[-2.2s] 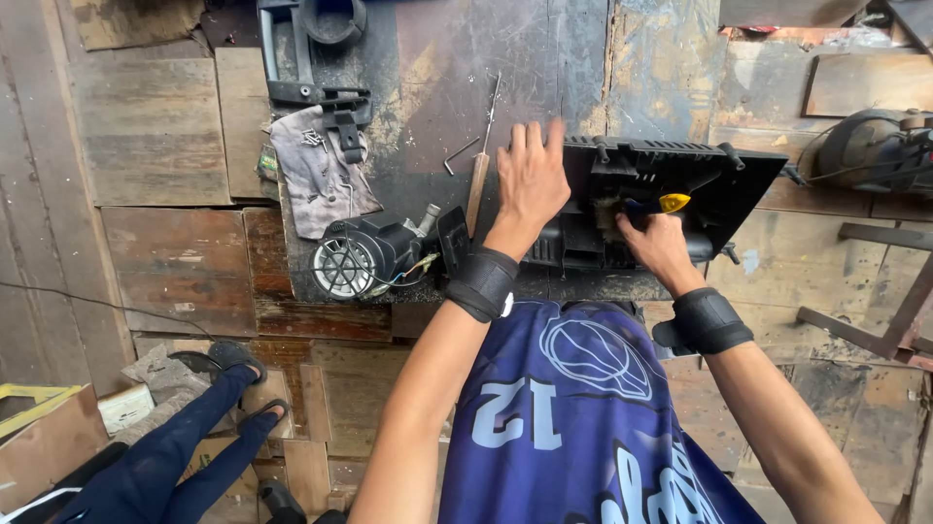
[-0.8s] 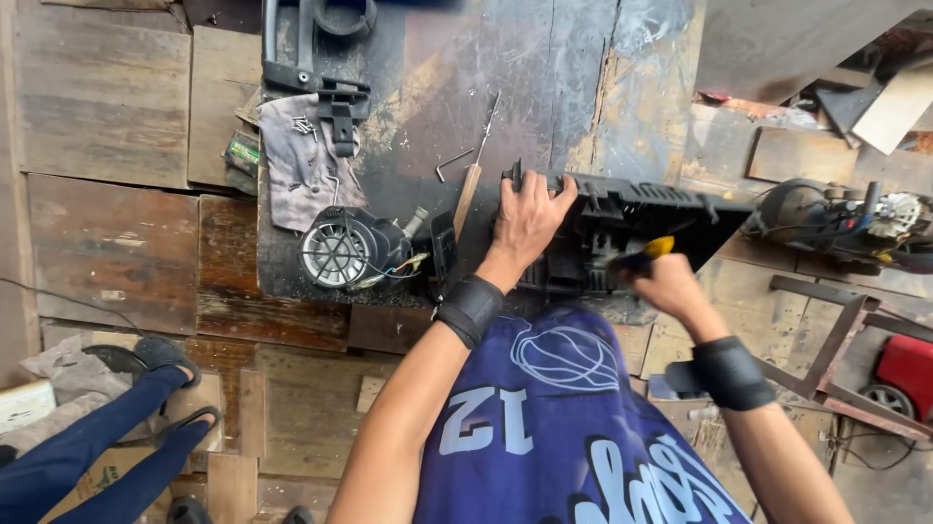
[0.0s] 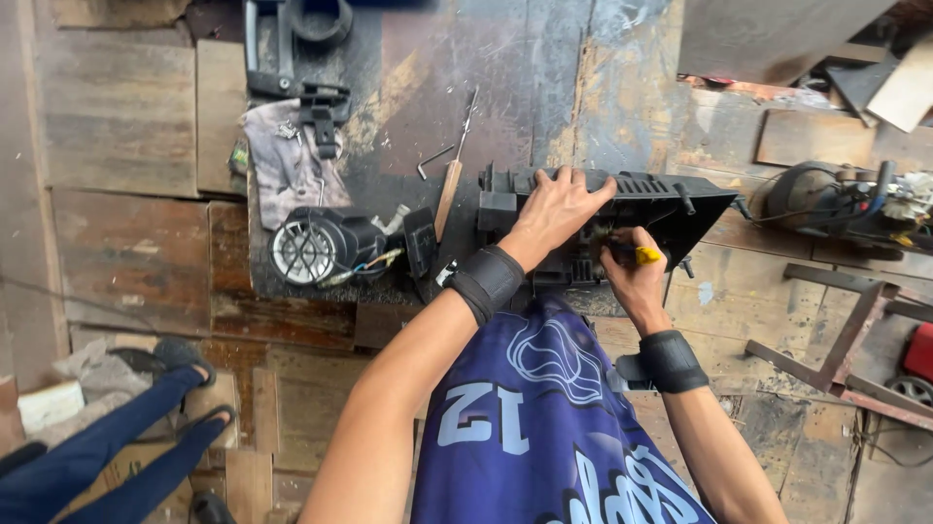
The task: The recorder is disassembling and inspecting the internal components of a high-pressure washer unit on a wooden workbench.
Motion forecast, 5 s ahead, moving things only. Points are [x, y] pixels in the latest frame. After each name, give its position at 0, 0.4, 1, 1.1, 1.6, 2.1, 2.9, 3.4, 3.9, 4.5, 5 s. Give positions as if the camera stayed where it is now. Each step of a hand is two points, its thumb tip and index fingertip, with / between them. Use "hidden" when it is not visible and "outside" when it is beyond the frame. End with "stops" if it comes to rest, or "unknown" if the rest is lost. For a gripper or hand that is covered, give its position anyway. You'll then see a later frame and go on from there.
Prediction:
black plastic washer housing: [601, 229] [607, 230] [616, 230] [622, 227] [630, 230] stops
brush with yellow and blue handle: [627, 249] [625, 239] [627, 237] [617, 245] [630, 234] [583, 277] [566, 276] [549, 270] [561, 265] [570, 263] [591, 283]
left hand: [578, 197]/[609, 176] [581, 195]/[611, 174] [574, 197]/[613, 176] [576, 196]/[615, 175] [593, 207]/[625, 186] stops
right hand: [603, 249]/[615, 239] [601, 246]/[612, 237] [600, 250]/[615, 242] [595, 253]/[609, 244] [589, 254]/[601, 241] [571, 279]/[571, 260] [545, 280]/[546, 264] [533, 277]/[538, 268] [537, 271]/[545, 247] [543, 268]/[547, 259] [525, 283]/[530, 278]

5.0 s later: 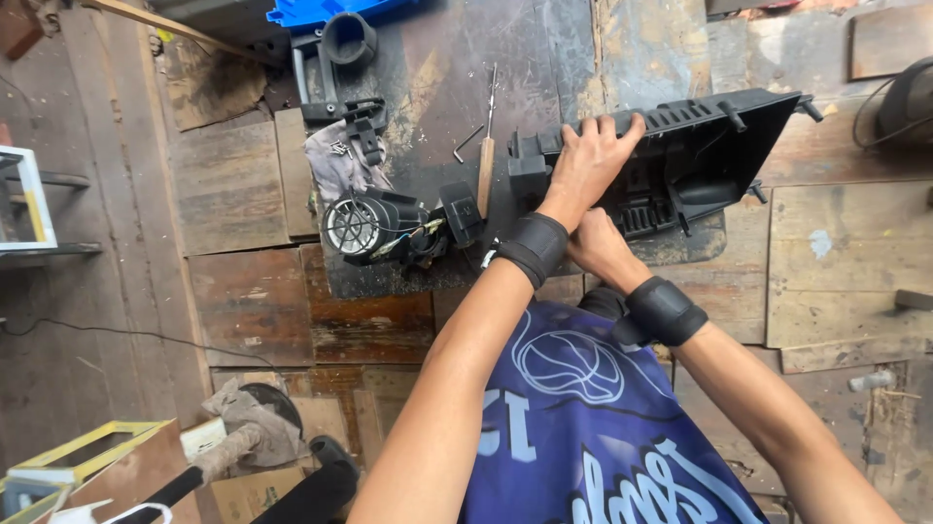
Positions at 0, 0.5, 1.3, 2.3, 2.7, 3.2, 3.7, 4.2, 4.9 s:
brush with yellow and blue handle: [624, 223] [651, 239] [589, 248] [591, 253] [578, 237] [573, 235] [576, 248] [560, 272] [552, 274]
left hand: [609, 145]/[636, 116] [617, 141]/[642, 114] [552, 178]/[581, 117] [548, 167]/[576, 122] [546, 172]/[575, 125] [547, 175]/[571, 127] [544, 166]/[569, 123] stops
right hand: [554, 237]/[561, 233] [630, 258]/[631, 242] [581, 247]/[572, 225] [571, 257]/[564, 243] [562, 235]/[557, 216] [560, 243]/[556, 222] [560, 264]/[557, 247] [553, 279]/[538, 262] [556, 295]/[535, 279]

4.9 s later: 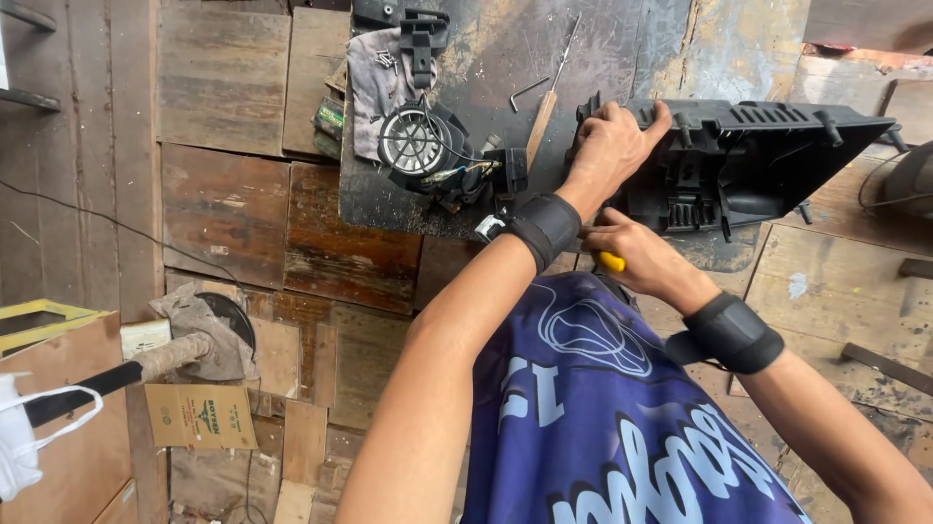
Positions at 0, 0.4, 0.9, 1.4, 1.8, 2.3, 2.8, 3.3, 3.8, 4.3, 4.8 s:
black plastic washer housing: [717, 166] [720, 164] [729, 156] [709, 113] [712, 121] [703, 134] [719, 137] [729, 144] [727, 144] [727, 143] [720, 148]
brush with yellow and blue handle: [601, 252] [604, 256] [729, 207] [740, 144] [701, 113] [670, 147] [644, 173] [660, 170] [654, 178] [684, 167] [644, 183]
left hand: [615, 134]/[656, 101] [618, 130]/[653, 96] [612, 109]/[636, 72] [579, 110]/[583, 63] [587, 118]/[601, 84] [607, 123]/[629, 94] [601, 124]/[632, 79] [608, 124]/[636, 85] stops
right hand: [599, 274]/[582, 254] [599, 272]/[576, 250] [715, 216]/[727, 199] [726, 147]/[736, 132] [685, 111]/[697, 110] [644, 147]/[655, 150] [640, 166]/[654, 166] [644, 159]/[651, 173] [646, 167]/[653, 167] [669, 167]/[683, 158] [633, 188]/[641, 184]

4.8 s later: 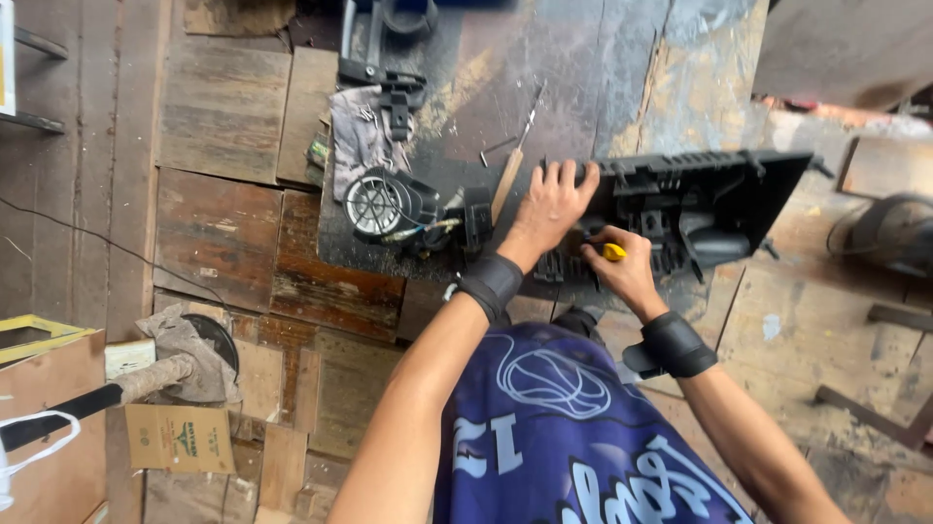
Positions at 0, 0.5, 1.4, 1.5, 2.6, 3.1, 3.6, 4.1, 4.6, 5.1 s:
black plastic washer housing: [668, 218] [664, 220] [665, 220] [665, 221] [664, 219] [670, 215] [679, 211] [690, 207] [684, 206] [684, 201]
brush with yellow and blue handle: [602, 243] [618, 286] [691, 264] [648, 284] [673, 266] [677, 284] [643, 286] [625, 287] [624, 286] [621, 296]
left hand: [566, 191]/[588, 161] [564, 194]/[588, 163] [557, 198]/[589, 164] [560, 197]/[593, 164] [568, 193]/[598, 163] [570, 197]/[595, 166] [564, 201]/[590, 166] [591, 195]/[613, 169] stops
right hand: [591, 247]/[600, 243] [605, 280]/[607, 275] [665, 283]/[665, 272] [650, 290]/[649, 277] [663, 261]/[675, 261] [673, 271]/[682, 281] [633, 283]/[658, 285] [629, 286]/[627, 259] [615, 286]/[618, 265] [609, 287]/[612, 267]

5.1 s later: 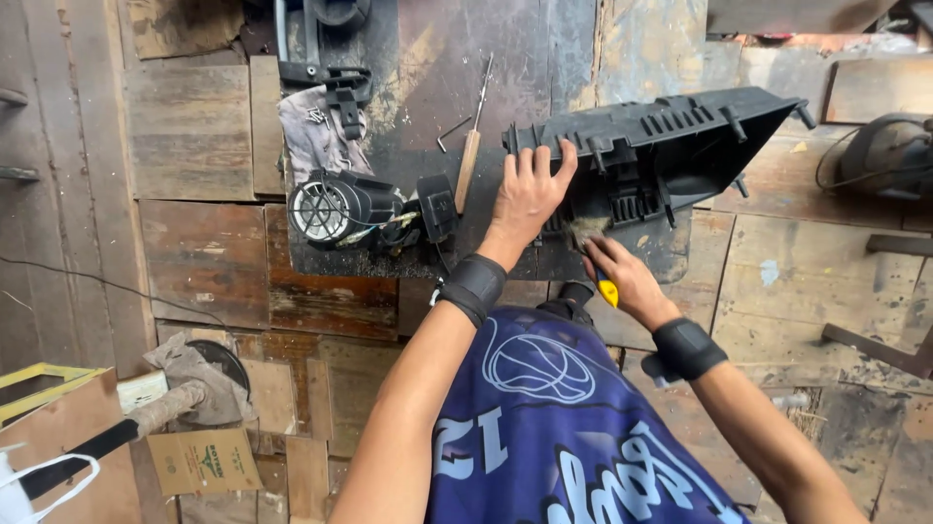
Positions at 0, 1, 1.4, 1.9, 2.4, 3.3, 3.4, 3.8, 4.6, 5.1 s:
black plastic washer housing: [644, 163] [642, 161] [646, 176] [649, 180] [645, 179] [629, 136] [624, 136] [621, 152] [537, 233] [562, 239]
brush with yellow and blue handle: [598, 268] [616, 207] [710, 218] [713, 225] [696, 224] [791, 292] [795, 290] [771, 273] [711, 274] [671, 219]
left hand: [549, 169]/[564, 140] [541, 163]/[559, 133] [528, 165]/[552, 130] [522, 168]/[552, 127] [518, 170]/[550, 127] [527, 156]/[506, 140] [530, 177]/[506, 171] [549, 204]/[514, 192] [540, 155]/[547, 147] [601, 187]/[601, 173]
right hand: [584, 261]/[585, 241] [607, 210]/[612, 202] [695, 222]/[698, 205] [701, 229]/[700, 210] [683, 230]/[688, 208] [781, 285]/[777, 280] [783, 284]/[779, 279] [760, 269]/[756, 262] [712, 279]/[706, 263] [669, 232]/[653, 222]

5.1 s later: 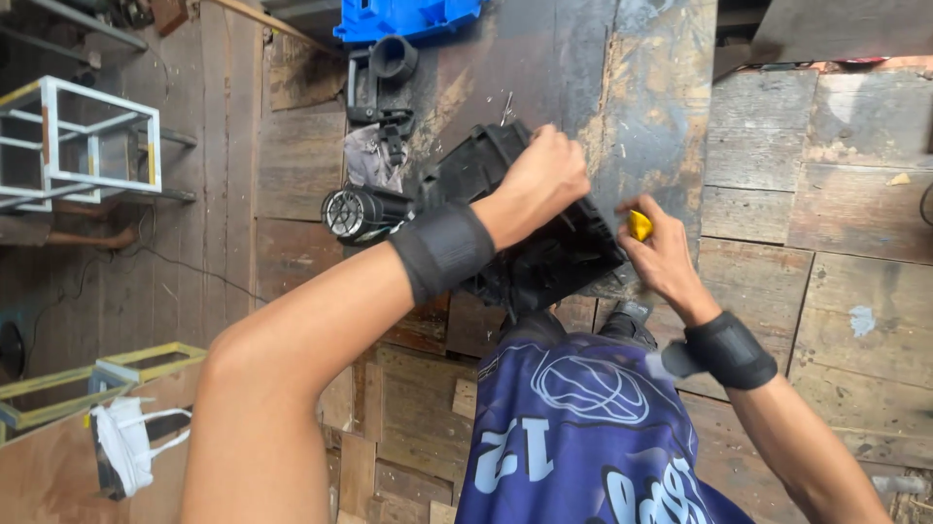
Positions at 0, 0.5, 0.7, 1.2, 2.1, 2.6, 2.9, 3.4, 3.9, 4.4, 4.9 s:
black plastic washer housing: [518, 226] [530, 208] [535, 203] [588, 168] [571, 145] [576, 137] [567, 139] [563, 142] [563, 138] [565, 143] [569, 134]
brush with yellow and blue handle: [634, 223] [600, 219] [619, 219] [674, 207] [662, 279] [634, 248] [603, 237] [631, 275] [629, 249] [617, 248] [601, 224]
left hand: [551, 182]/[552, 171] [578, 189]/[582, 172] [611, 203]/[637, 163] [528, 174]/[512, 115] [520, 163]/[512, 118] [512, 173]/[509, 130] [511, 177]/[507, 135] [502, 176]/[505, 141] [501, 181]/[507, 144] [515, 172]/[521, 143] [516, 168]/[522, 141]
right hand: [630, 234]/[620, 226] [573, 239]/[608, 218] [588, 230]/[611, 218] [638, 199]/[662, 205] [660, 288]/[670, 267] [625, 266]/[633, 239] [594, 258]/[602, 224] [624, 294]/[630, 262] [617, 262]/[630, 235] [602, 260]/[619, 232] [592, 242]/[602, 214]

